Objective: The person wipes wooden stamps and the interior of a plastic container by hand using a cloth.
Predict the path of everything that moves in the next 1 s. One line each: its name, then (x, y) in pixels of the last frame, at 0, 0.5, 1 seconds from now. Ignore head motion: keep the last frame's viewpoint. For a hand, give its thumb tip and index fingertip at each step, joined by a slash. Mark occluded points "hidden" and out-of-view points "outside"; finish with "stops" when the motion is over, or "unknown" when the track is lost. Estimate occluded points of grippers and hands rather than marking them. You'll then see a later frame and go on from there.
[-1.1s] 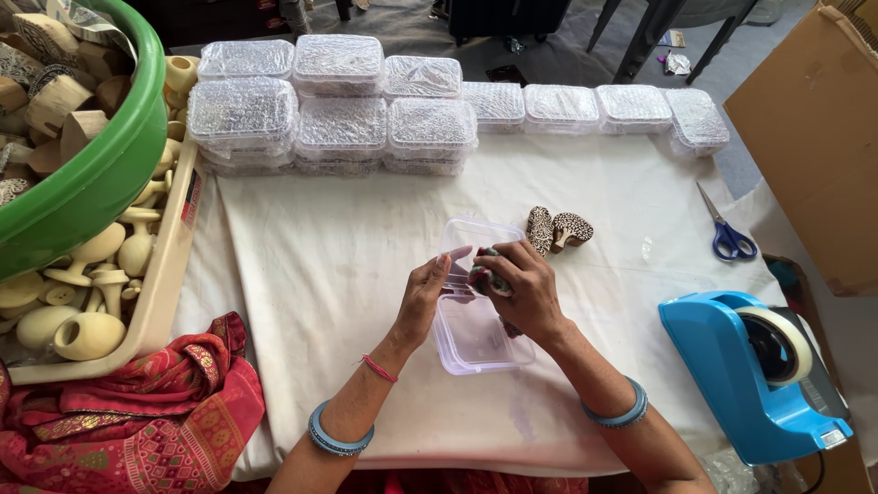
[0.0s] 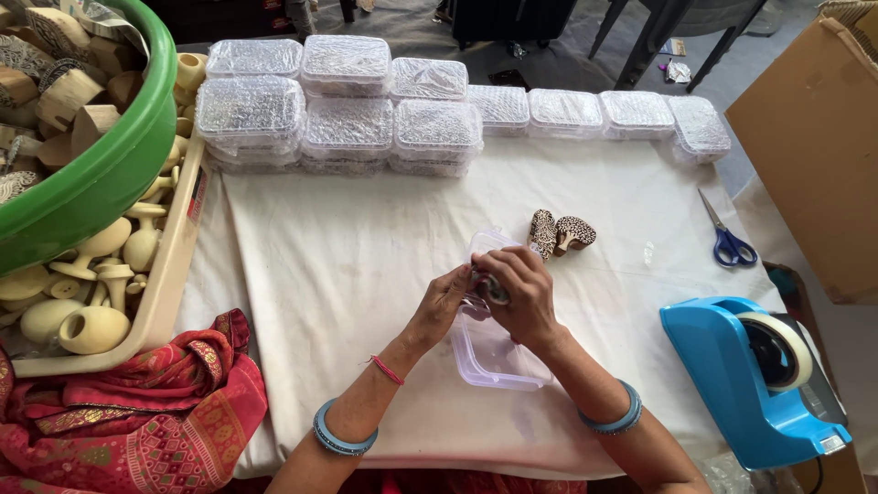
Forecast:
small bunched wiping cloth: (491, 285) (495, 286) (479, 300)
right hand: (481, 277)/(482, 252) (478, 283)/(482, 258) (467, 303)/(467, 272)

